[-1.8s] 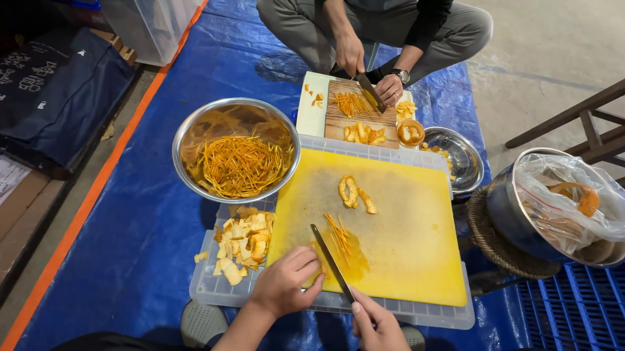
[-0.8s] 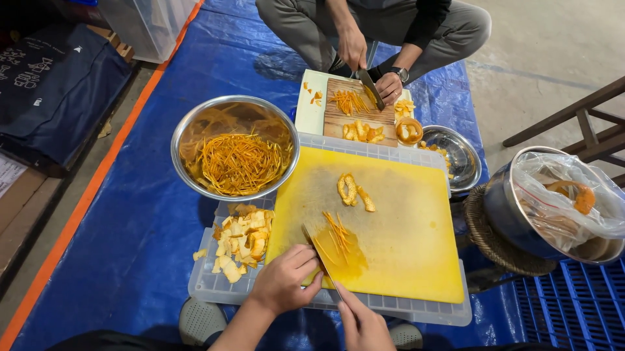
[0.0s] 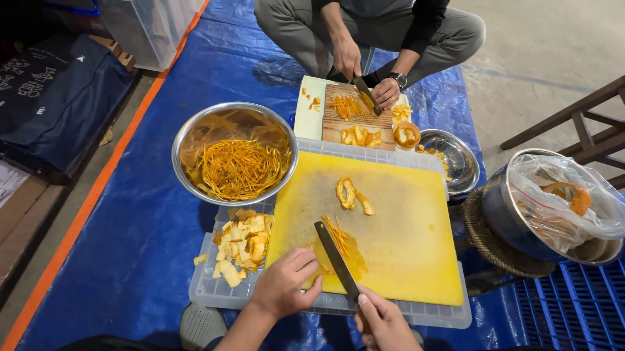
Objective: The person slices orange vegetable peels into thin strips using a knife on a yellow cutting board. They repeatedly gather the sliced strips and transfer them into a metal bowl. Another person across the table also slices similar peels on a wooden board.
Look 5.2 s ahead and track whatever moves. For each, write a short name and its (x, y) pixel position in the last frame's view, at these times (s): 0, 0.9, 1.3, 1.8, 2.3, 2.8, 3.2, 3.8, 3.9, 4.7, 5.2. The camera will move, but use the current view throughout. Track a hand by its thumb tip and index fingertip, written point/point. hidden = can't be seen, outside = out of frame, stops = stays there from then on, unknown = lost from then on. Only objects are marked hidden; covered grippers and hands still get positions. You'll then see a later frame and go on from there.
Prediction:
kitchen knife with wooden handle: (347, 279) (345, 281) (346, 279) (349, 275) (345, 284) (336, 281) (370, 274) (345, 281) (345, 279) (282, 209) (458, 230)
bunch of thin orange peel strips: (337, 236) (337, 236) (337, 236) (337, 236) (337, 236) (337, 236) (328, 241) (324, 233) (324, 229) (216, 171) hidden
small orange peel remnant: (323, 268) (320, 261) (314, 256) hidden hidden hidden hidden hidden hidden hidden hidden
curled orange peel piece: (346, 193) (346, 193) (346, 193) (346, 193) (346, 193) (346, 193) (346, 193) (346, 193) (346, 193) (346, 193) (338, 209)
left hand: (320, 274)/(318, 269) (323, 272)/(319, 241) (318, 262)/(318, 247) (273, 252)/(279, 243) (336, 258)/(327, 261) (316, 225)/(314, 212) (335, 261)/(311, 238) (332, 239)/(322, 226) (332, 237)/(324, 224) (224, 165)/(221, 162) (345, 237)/(339, 212)
right hand: (360, 297)/(347, 284) (359, 307)/(351, 287) (359, 306)/(353, 286) (362, 306)/(356, 285) (348, 313)/(349, 287) (345, 318)/(345, 297) (384, 292)/(373, 280) (360, 301)/(354, 284) (360, 300)/(353, 282) (295, 234)/(288, 210) (469, 254)/(467, 233)

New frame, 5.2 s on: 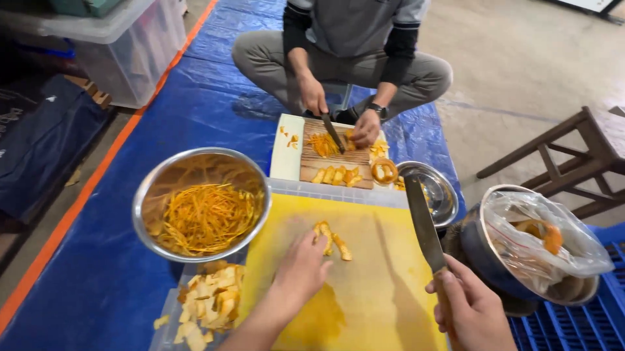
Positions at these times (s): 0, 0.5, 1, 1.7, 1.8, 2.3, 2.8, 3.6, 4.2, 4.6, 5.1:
kitchen knife with wooden handle: (434, 253) (443, 261) (430, 264) (362, 280) (364, 282) (362, 304) (334, 315) (329, 305) (326, 307) stops
curled orange peel piece: (323, 236) (321, 239) (297, 298) (302, 279) (308, 281) (308, 279) (309, 276) (309, 285) stops
left hand: (331, 264)/(324, 239) (317, 245)/(321, 246) (285, 280)/(268, 269) (301, 278)/(305, 266) (307, 276)/(311, 274) (307, 281)/(310, 276) (317, 272)/(310, 260) (309, 299)/(307, 286) (312, 293)/(308, 288) stops
right hand: (445, 276)/(442, 256) (453, 281)/(448, 259) (439, 282)/(432, 260) (372, 316)/(372, 289) (373, 320)/(373, 291) (365, 343)/(369, 313) outside/(341, 324) (337, 341)/(336, 308) (337, 350)/(335, 313) (330, 349)/(332, 315) (325, 340)/(340, 342)

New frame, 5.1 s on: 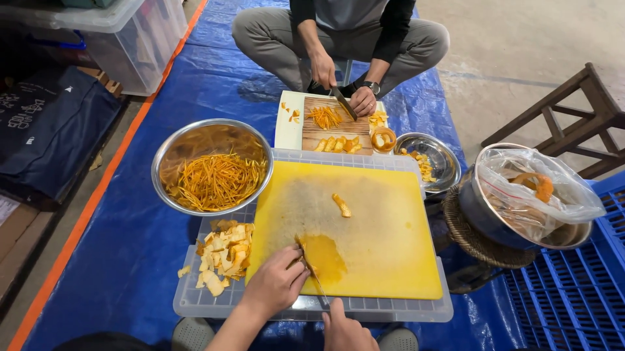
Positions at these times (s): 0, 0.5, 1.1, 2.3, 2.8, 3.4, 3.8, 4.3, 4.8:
right hand: (322, 315)/(338, 317) (324, 310)/(339, 314) (328, 304)/(341, 308) (327, 320)/(346, 313) (320, 300)/(331, 302) (326, 308)/(340, 312) (328, 309)/(342, 315) (326, 306)/(339, 311) (330, 310)/(340, 316)

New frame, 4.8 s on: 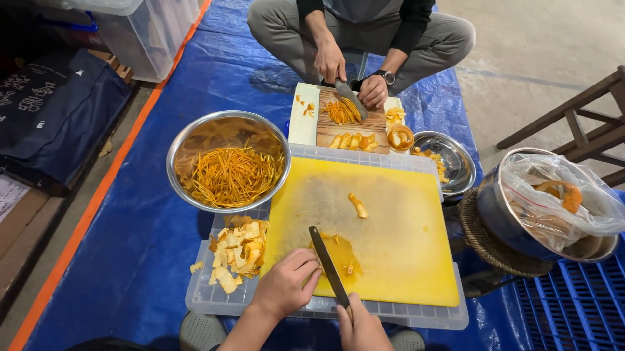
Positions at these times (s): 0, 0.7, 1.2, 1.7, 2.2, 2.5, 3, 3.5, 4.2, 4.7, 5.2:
kitchen knife with wooden handle: (336, 283) (331, 279) (327, 271) (335, 276) (334, 277) (335, 281) (336, 281) (336, 278) (331, 277) (334, 274) (335, 284)
right hand: (338, 309)/(347, 315) (336, 306)/(349, 315) (328, 295)/(338, 299) (335, 304)/(346, 313) (338, 305)/(350, 307) (339, 309)/(352, 316) (337, 308)/(352, 318) (338, 305)/(352, 310) (334, 303)/(344, 311) (334, 303)/(345, 304) (338, 312)/(352, 314)

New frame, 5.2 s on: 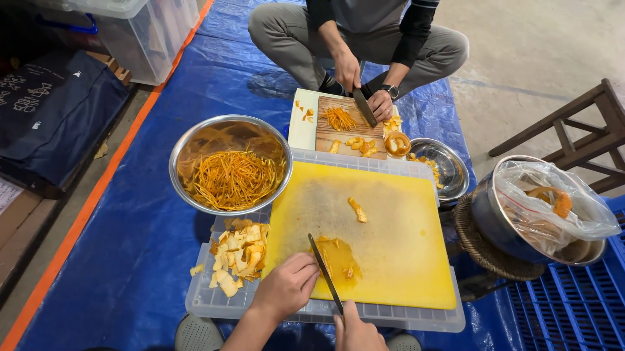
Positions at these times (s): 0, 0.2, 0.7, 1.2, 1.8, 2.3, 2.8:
kitchen knife with wooden handle: (332, 288) (333, 291) (327, 277) (342, 291) (334, 288) (334, 289) (328, 276)
right hand: (336, 316)/(350, 318) (337, 324)/(353, 321) (327, 301)/(337, 308) (347, 326)/(355, 323) (337, 319)/(350, 323) (339, 322)/(353, 321) (330, 301)/(340, 309)

